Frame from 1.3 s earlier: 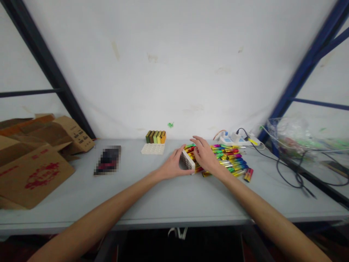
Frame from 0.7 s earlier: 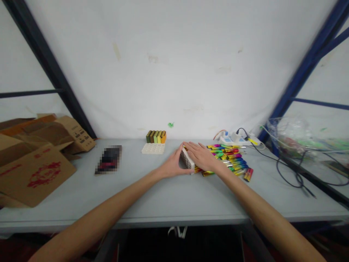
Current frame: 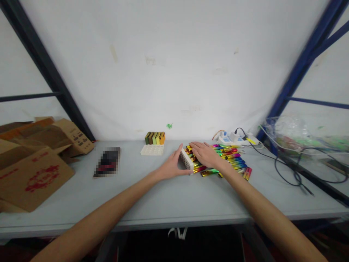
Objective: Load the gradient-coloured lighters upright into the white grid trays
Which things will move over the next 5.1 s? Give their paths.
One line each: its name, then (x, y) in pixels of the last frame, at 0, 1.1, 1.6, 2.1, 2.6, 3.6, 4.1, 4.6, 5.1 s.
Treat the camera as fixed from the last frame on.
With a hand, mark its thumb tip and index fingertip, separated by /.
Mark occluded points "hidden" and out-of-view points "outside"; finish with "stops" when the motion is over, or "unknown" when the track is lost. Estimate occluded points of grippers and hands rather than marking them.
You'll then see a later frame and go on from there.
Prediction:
bunch of gradient-coloured lighters: (200, 160) (200, 162) (201, 162) (204, 162) (204, 162) (205, 158) stops
right hand: (193, 151)/(189, 145) (191, 150)/(186, 146) (190, 157)/(184, 152) (195, 152)/(190, 149) (193, 150)/(189, 148) (187, 159)/(182, 153) (195, 154)/(190, 150) (190, 155)/(185, 152) (189, 161)/(183, 157)

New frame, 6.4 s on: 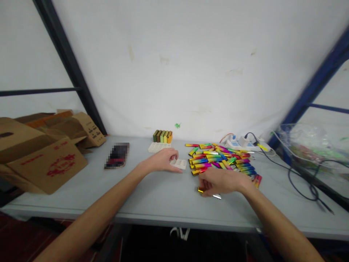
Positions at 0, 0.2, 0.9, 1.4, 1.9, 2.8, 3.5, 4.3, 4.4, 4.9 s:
white grid tray: (178, 164) (178, 165) (174, 166) (173, 166) (168, 164) (155, 171) (151, 172) (154, 169) (157, 169) (170, 160)
white grid tray: (159, 147) (159, 147) (159, 147) (159, 147) (159, 147) (170, 151) (175, 153) stops
gold and silver lighter: (209, 194) (207, 181) hidden hidden hidden hidden hidden hidden hidden hidden
left hand: (183, 173)/(176, 162) (181, 176)/(177, 162) (179, 168)/(178, 152) (178, 177)/(180, 158) (170, 172)/(179, 158) (174, 164)/(175, 153) (171, 158)/(175, 151) (163, 168)/(161, 155) (166, 166)/(162, 155) (172, 157)/(161, 157)
right hand: (207, 195)/(207, 193) (203, 182)/(203, 180) (198, 151)/(196, 145) (197, 154)/(193, 151) (194, 153)/(194, 145) (197, 150)/(195, 148) (198, 150)/(196, 152) stops

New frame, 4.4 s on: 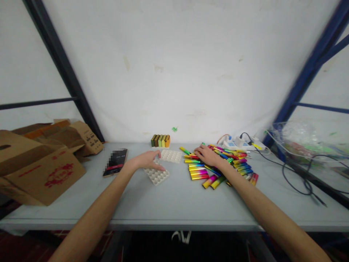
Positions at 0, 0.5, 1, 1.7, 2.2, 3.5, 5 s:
white grid tray: (156, 173) (168, 164) (167, 165) (159, 150) (149, 155) (146, 155) (146, 155)
left hand: (164, 170)/(160, 159) (170, 161)/(160, 161) (166, 160)/(164, 162) (155, 143)/(157, 143) (147, 151)/(147, 153) (124, 161)/(116, 150) (121, 163)/(111, 147)

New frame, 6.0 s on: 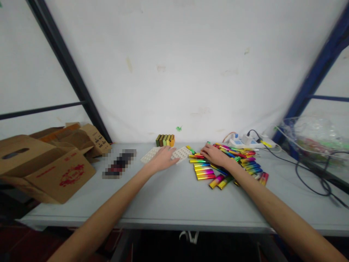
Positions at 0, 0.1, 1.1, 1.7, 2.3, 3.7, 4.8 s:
white grid tray: (181, 154) (181, 154) (193, 163) (202, 186) (208, 196) (192, 175) (199, 176)
red and gold lighter: hidden hidden (208, 143) (209, 143) (207, 143) (206, 152) (193, 160)
left hand: (179, 159)/(177, 151) (182, 160)/(179, 152) (194, 172)/(194, 154) (201, 198)/(210, 177) (205, 211)/(211, 189) (183, 181)/(183, 166) (193, 186)/(189, 170)
right hand: (201, 153)/(201, 155) (201, 152)/(201, 154) (205, 144)/(203, 140) (206, 144)/(206, 139) (202, 144)/(207, 150) (199, 151)/(206, 158) (189, 162)/(192, 164)

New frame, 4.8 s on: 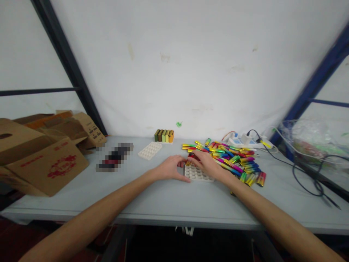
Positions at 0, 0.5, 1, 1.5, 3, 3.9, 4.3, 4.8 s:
red and gold lighter: (191, 156) (187, 157) (183, 159) stops
purple and gold lighter: hidden hidden hidden (198, 158) (200, 149) (206, 150) (200, 149) (190, 158)
left hand: (190, 183)/(187, 166) (189, 183)/(183, 168) (186, 183)/(178, 168) (185, 184)/(178, 168) (185, 183)/(178, 168) (186, 183)/(179, 168) (186, 183)/(178, 168) (187, 183)/(182, 167)
right hand: (188, 158)/(191, 161) (187, 160)/(190, 162) (194, 162)/(198, 160) (196, 162)/(199, 160) (199, 143)/(199, 149) (199, 147)/(206, 155) (194, 149)/(196, 154) (185, 163)/(189, 164)

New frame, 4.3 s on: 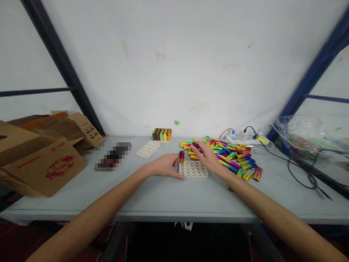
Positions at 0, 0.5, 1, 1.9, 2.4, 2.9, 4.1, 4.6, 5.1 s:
purple and gold lighter: (197, 147) (188, 156) (183, 158) stops
blue and green lighter: hidden hidden hidden (202, 150) (205, 144) (194, 153) (205, 147) (201, 148) (201, 149)
right hand: (191, 147)/(194, 152) (183, 161)/(187, 162) (180, 165)/(186, 164) (199, 154)/(200, 154) (197, 147)/(197, 145) (194, 150)/(194, 148) (197, 145)/(205, 153) (193, 145)/(203, 154) (195, 148)/(202, 155)

